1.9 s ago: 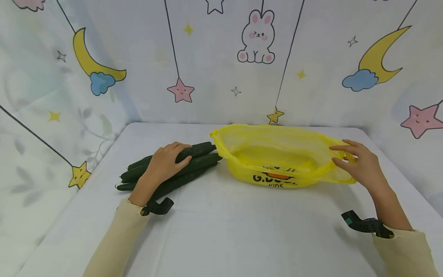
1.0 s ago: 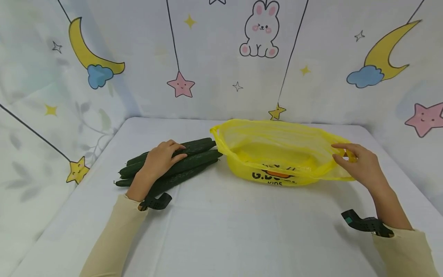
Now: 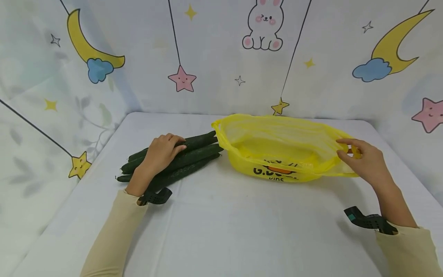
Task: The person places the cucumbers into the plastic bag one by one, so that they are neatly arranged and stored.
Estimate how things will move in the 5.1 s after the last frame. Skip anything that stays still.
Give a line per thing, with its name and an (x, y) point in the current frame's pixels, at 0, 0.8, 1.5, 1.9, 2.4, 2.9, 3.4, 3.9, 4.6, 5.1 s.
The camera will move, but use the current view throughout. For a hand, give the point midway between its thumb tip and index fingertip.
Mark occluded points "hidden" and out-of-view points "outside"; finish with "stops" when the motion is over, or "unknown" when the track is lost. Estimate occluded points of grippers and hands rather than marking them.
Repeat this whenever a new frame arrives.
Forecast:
dark green cucumber: (170, 151) (169, 150) (169, 151) (170, 150) (170, 148) (168, 142) (168, 138) (172, 136) (191, 133) (209, 135)
left hand: (185, 145) (185, 142) (190, 147) (188, 146) (189, 143) (185, 136) (184, 131) (189, 130) (206, 132) (225, 135)

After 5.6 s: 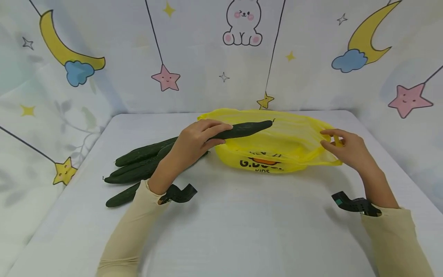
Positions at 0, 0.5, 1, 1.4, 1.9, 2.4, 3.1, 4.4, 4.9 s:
dark green cucumber: (211, 134) (227, 135) (247, 141) (263, 145) (280, 145) (282, 142) (272, 139) (260, 153) (259, 153)
left hand: (229, 136) (247, 139) (266, 146) (279, 150) (295, 153) (297, 148) (288, 141) (279, 156) (275, 156)

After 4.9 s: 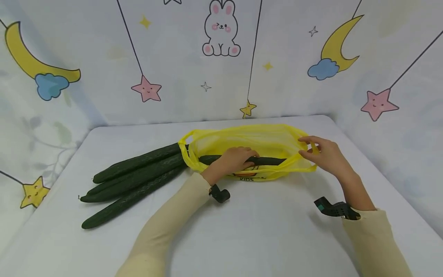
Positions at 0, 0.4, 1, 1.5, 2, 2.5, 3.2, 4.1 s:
left hand: (258, 162) (254, 164) (248, 167) (243, 174) (226, 173) (206, 170) (174, 157) (159, 171)

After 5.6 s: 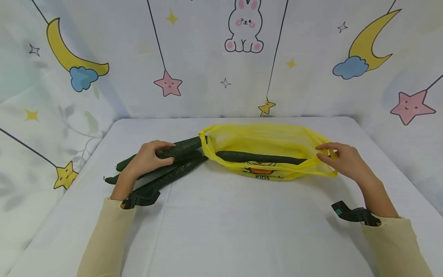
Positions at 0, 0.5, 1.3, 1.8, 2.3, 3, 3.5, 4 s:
dark green cucumber with curved tip: (156, 160) (156, 155) (155, 146) (163, 145) (180, 143) (213, 141) (236, 147) (259, 152)
left hand: (175, 153) (173, 149) (172, 140) (180, 140) (196, 139) (228, 142) (249, 148) (270, 155)

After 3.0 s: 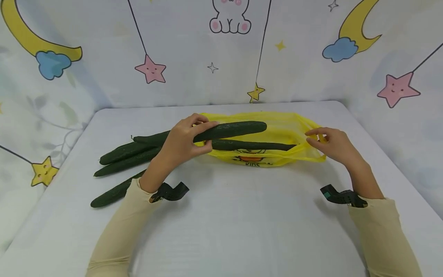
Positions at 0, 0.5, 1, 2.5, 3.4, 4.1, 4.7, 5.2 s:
dark green cucumber with curved tip: (199, 134) (222, 139) (246, 144) (260, 140) (254, 135) (253, 139) stops
left hand: (215, 133) (237, 139) (259, 145) (270, 140) (266, 135) (263, 140) (258, 144) (250, 147)

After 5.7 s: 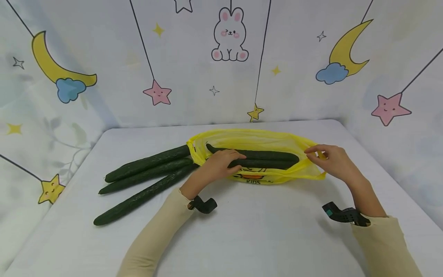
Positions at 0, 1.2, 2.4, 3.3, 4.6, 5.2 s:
dark green cucumber: (147, 193) (147, 193) (147, 193) (149, 189) (151, 188) (163, 187)
left hand: (245, 163) (223, 170) (189, 175) (175, 179) (171, 182) (183, 185)

